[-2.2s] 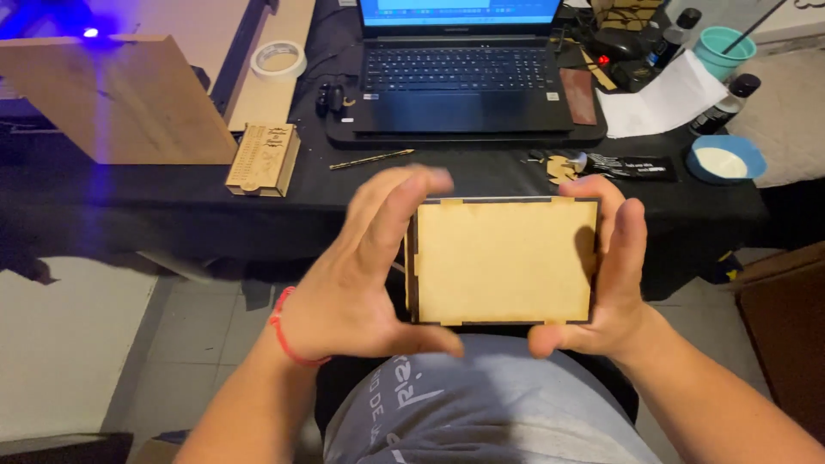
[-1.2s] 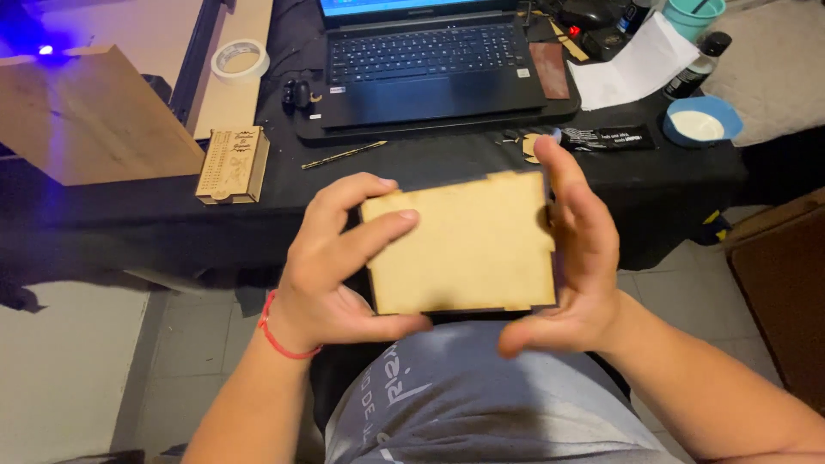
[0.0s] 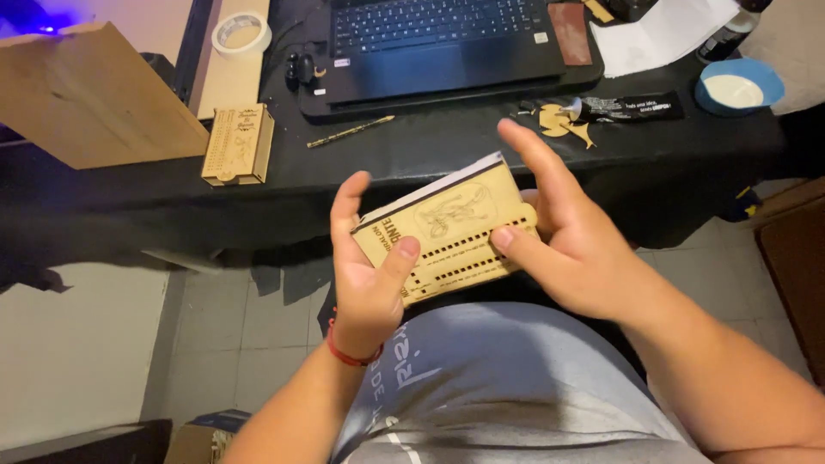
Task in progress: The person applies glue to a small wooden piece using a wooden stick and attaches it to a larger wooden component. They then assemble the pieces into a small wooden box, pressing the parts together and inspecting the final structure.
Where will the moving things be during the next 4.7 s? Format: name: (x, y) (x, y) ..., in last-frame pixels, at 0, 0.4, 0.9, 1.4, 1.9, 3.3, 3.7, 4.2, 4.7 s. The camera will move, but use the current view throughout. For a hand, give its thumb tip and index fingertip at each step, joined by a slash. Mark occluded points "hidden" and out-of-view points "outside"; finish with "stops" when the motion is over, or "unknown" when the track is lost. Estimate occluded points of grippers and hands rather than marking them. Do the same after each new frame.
wooden box with square score holes: (449, 232) (447, 243) (477, 256) (487, 206) (448, 159) (428, 129) (427, 129) (421, 126) (423, 123)
left hand: (411, 241)/(378, 189) (398, 243)/(386, 211) (437, 252)/(446, 198) (499, 298)/(474, 156) (446, 239)/(431, 129) (418, 183)/(405, 119) (415, 182)/(404, 120) (411, 166)/(393, 121) (404, 153)/(398, 130)
right hand: (497, 227)/(500, 133) (515, 294)/(499, 159) (474, 348)/(473, 216) (491, 268)/(473, 174) (486, 201)/(475, 129) (466, 165)/(453, 158) (473, 159)/(462, 157) (466, 168)/(458, 122) (463, 167)/(459, 136)

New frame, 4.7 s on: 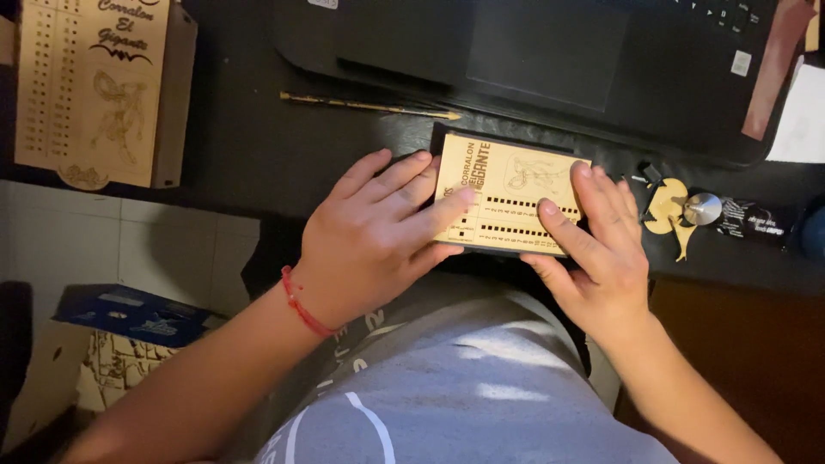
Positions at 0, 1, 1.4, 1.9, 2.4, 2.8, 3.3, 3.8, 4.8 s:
wooden box with square score holes: (513, 193) (520, 201) (521, 202) (521, 202) (513, 205) (511, 205) (503, 199) (506, 201) (578, 233)
left hand: (467, 245)/(468, 194) (451, 241)/(457, 211) (458, 256)/(446, 195) (462, 269)/(496, 168) (454, 265)/(498, 161) (453, 263)/(495, 151) (451, 247)/(470, 173) (443, 256)/(473, 175) (528, 307)/(540, 166)
right hand: (528, 252)/(545, 207) (566, 261)/(620, 222) (649, 262)/(679, 231) (515, 292)/(549, 181) (521, 262)/(531, 181) (522, 262)/(531, 185) (507, 256)/(546, 178) (510, 258)/(546, 179) (628, 346)/(567, 223)

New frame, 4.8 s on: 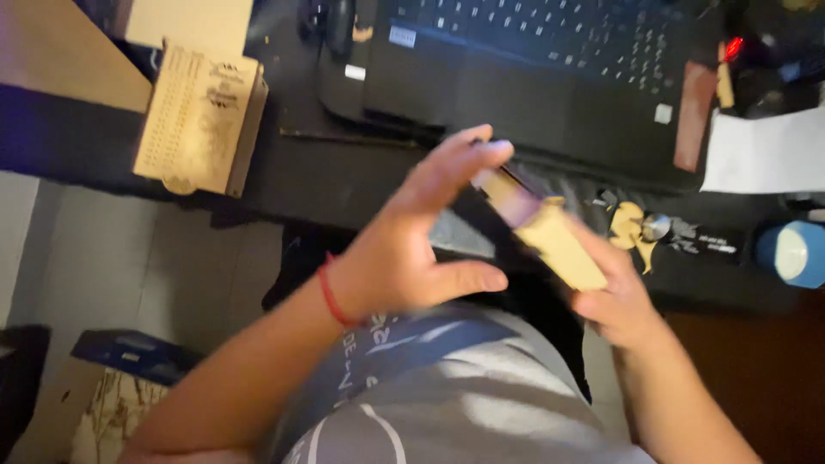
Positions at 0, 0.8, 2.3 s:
wooden box with square score holes: (539, 222) (546, 238) (499, 201)
left hand: (501, 263)/(496, 155) (545, 228)/(531, 153) (438, 240)/(435, 216)
right hand: (580, 298)/(534, 221) (611, 279)/(488, 264) (522, 258)/(525, 202)

